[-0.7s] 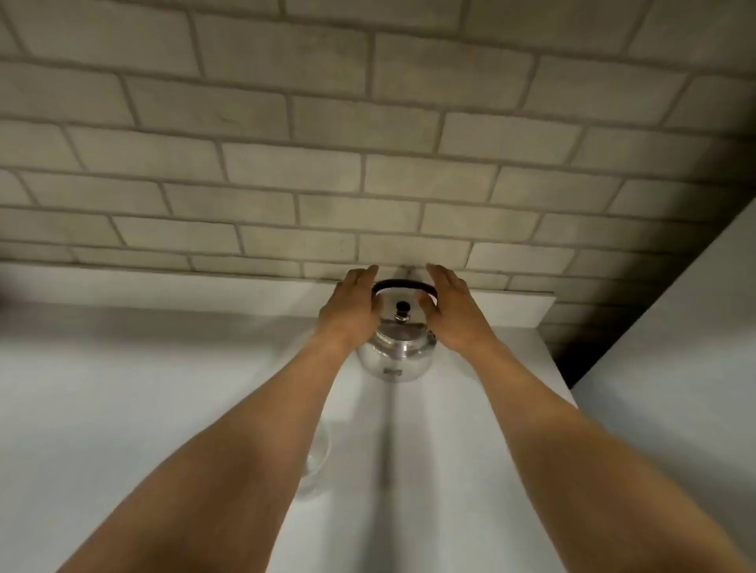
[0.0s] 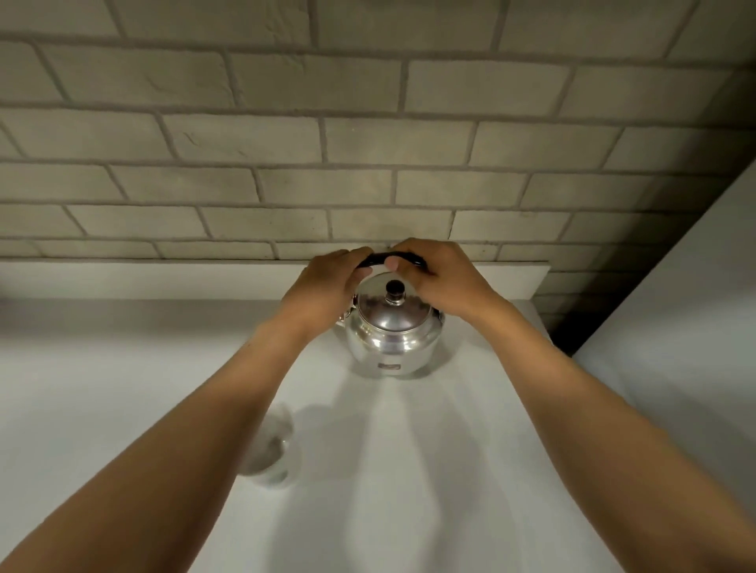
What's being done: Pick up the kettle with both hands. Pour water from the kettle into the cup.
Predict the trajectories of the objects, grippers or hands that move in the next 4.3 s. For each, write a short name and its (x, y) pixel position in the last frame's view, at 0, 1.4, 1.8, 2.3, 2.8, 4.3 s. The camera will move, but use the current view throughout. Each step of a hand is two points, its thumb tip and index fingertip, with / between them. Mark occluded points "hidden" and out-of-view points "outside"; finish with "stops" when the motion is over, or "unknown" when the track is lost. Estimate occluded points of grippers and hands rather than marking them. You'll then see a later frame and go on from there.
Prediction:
silver kettle with black handle: (393, 324) (393, 461) (384, 460) (391, 443) (400, 442) (405, 422)
left hand: (364, 265)/(371, 262) (383, 474)/(354, 413) (367, 466)/(340, 408) (360, 452)/(334, 395) (368, 451)/(337, 389) (361, 435)/(330, 377)
right hand: (392, 257)/(387, 265) (315, 367)/(329, 356) (260, 383)/(286, 360) (230, 387)/(263, 365) (225, 387)/(260, 375) (212, 393)/(256, 372)

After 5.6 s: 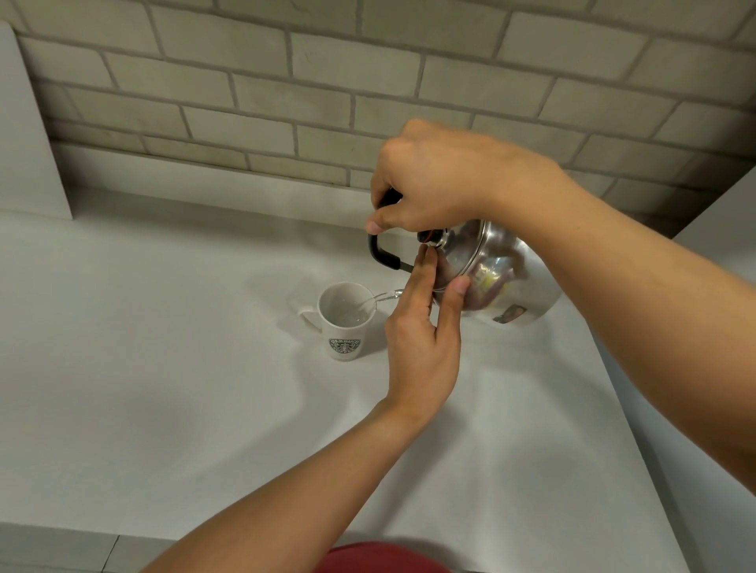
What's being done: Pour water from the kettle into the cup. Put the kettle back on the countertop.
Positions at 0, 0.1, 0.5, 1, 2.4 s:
silver kettle with black handle: (490, 265) (490, 269) (479, 295) (487, 315) (441, 239)
left hand: (457, 274)/(426, 244) (457, 281)/(427, 247) (461, 306)/(442, 270) (453, 267)/(449, 229) (419, 194)/(430, 184)
right hand: (360, 225)/(381, 216) (362, 223)/(382, 216) (405, 223)/(412, 220) (492, 247)/(489, 238) (483, 207)/(471, 201)

